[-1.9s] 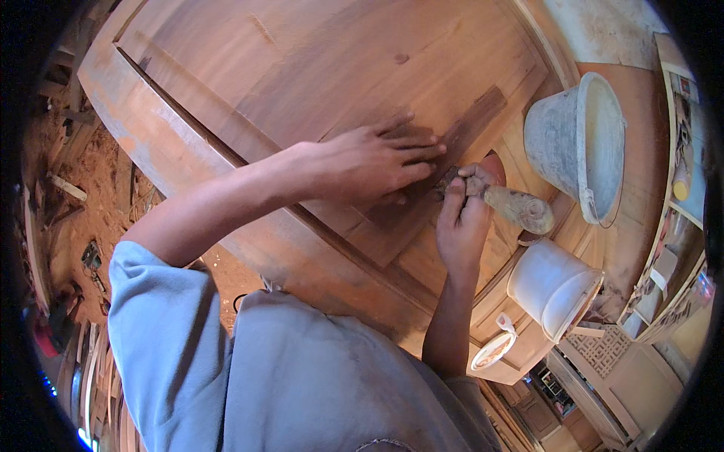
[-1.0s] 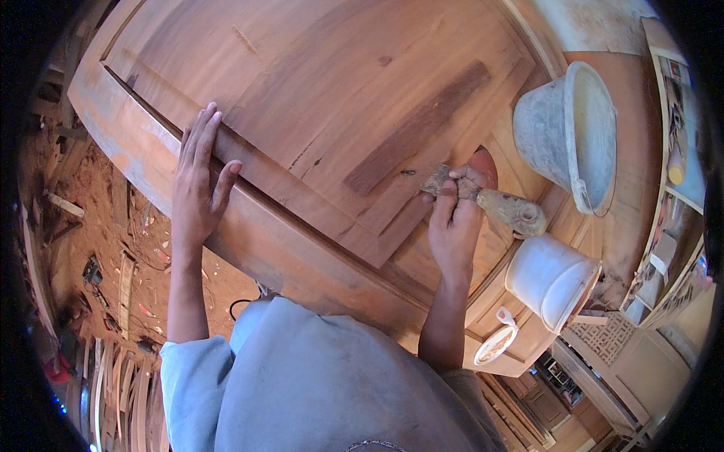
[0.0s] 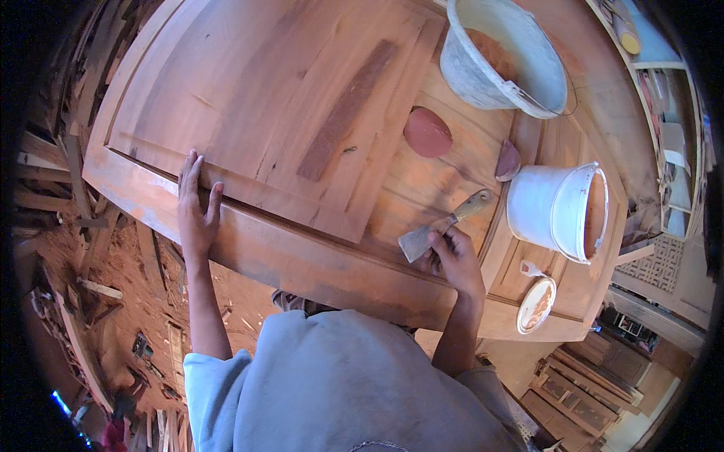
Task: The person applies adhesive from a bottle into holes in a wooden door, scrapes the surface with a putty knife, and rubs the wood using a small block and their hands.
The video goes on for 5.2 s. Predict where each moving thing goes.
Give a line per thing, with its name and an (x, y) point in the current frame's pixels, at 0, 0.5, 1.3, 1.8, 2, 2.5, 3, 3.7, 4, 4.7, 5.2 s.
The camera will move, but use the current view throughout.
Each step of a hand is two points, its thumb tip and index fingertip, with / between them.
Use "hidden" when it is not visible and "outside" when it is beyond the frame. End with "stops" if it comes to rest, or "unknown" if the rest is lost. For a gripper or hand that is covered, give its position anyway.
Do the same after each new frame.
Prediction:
putty knife with worn handle: (446, 224) (452, 199) (445, 223) (436, 214) stops
small white glue bottle: (531, 269) (531, 269) (531, 269) (531, 269) (528, 266) (510, 262) (424, 153) (413, 138) (408, 141) stops
left hand: (217, 182)/(200, 155) (215, 180)/(200, 156) (208, 176)/(194, 152) (118, 168)/(106, 165) (123, 158)/(109, 155) (130, 152)/(117, 153) stops
right hand: (431, 232)/(428, 236) (424, 197)/(422, 201) (416, 228)/(415, 239) (517, 272)/(532, 273) (520, 259)/(530, 255) (501, 259)/(506, 246) (430, 160)/(429, 161) (421, 135)/(416, 136) (417, 135)/(411, 140) (414, 135)/(411, 139) (413, 136)/(413, 134)

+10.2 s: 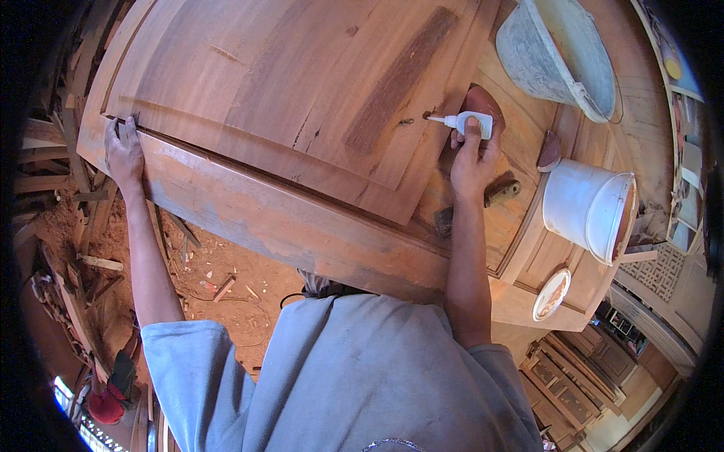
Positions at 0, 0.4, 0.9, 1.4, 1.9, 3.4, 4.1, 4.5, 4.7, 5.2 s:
putty knife with worn handle: (489, 198) (489, 198) (489, 198) (489, 198) (489, 198) (489, 198) (489, 198) (489, 198) (476, 205) (446, 182)
small white glue bottle: (469, 123) (469, 123) (471, 122) (468, 123) (469, 123) (469, 120) (443, 196) (347, 219) (233, 214) (165, 163)
right hand: (474, 115)/(467, 115) (473, 116)/(467, 115) (474, 116)/(468, 117) (470, 116)/(467, 119) (472, 116)/(468, 118) (476, 113)/(466, 117) (449, 208)/(441, 192) (441, 232)/(450, 209) (482, 215)/(488, 191) (429, 206)/(443, 163)

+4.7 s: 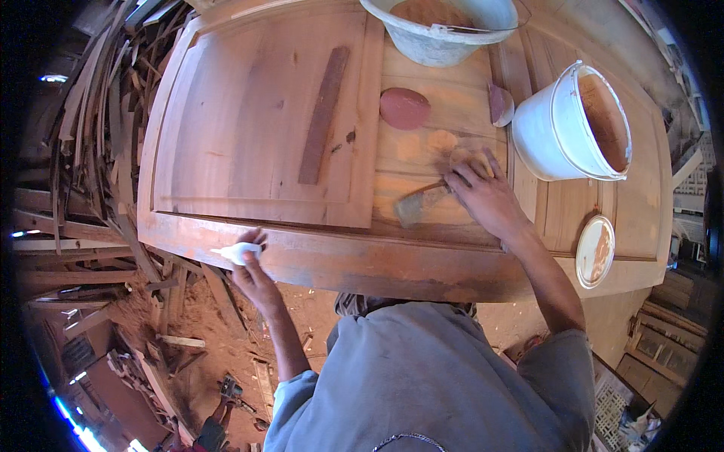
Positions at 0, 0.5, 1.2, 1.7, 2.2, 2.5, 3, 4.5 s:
putty knife with worn handle: (441, 189) (389, 179) (372, 175) (373, 167) (483, 185) (524, 199) (430, 144) (395, 124)
small white glue bottle: (240, 252) (202, 235) (199, 243) (198, 243) (198, 243) (199, 250) stops
left hand: (242, 250)/(248, 231) (206, 234)/(199, 225) (201, 239)/(201, 230) (201, 240)/(201, 230) (202, 239)/(202, 231) (203, 246)/(201, 236) stops
right hand: (458, 196)/(450, 171) (390, 206)/(385, 166) (367, 203)/(374, 165) (372, 187)/(374, 152) (483, 215)/(484, 181) (528, 216)/(524, 186) (431, 146)/(445, 118) (370, 127)/(373, 128)

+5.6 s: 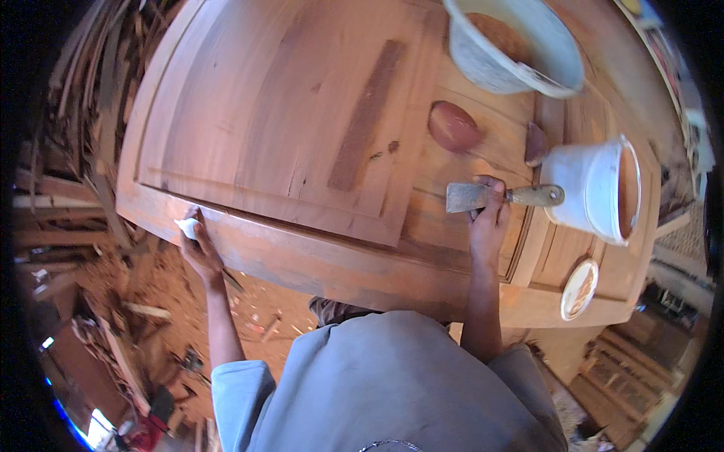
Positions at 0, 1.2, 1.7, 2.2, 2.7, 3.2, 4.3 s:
putty knife with worn handle: (505, 197) (481, 208) (426, 140) (405, 138) (401, 138) stops
small white glue bottle: (188, 227) (361, 394) (407, 383) (387, 376) (391, 372) stops
left hand: (194, 225)/(193, 212) (361, 392)/(352, 384) (406, 380)/(403, 378) (391, 373)/(385, 368) (394, 368)/(390, 363) (395, 364)/(390, 359) (395, 362)/(390, 357)
right hand: (497, 183)/(477, 181) (485, 194)/(472, 178) (423, 149)/(414, 130) (409, 148)/(399, 132) stops

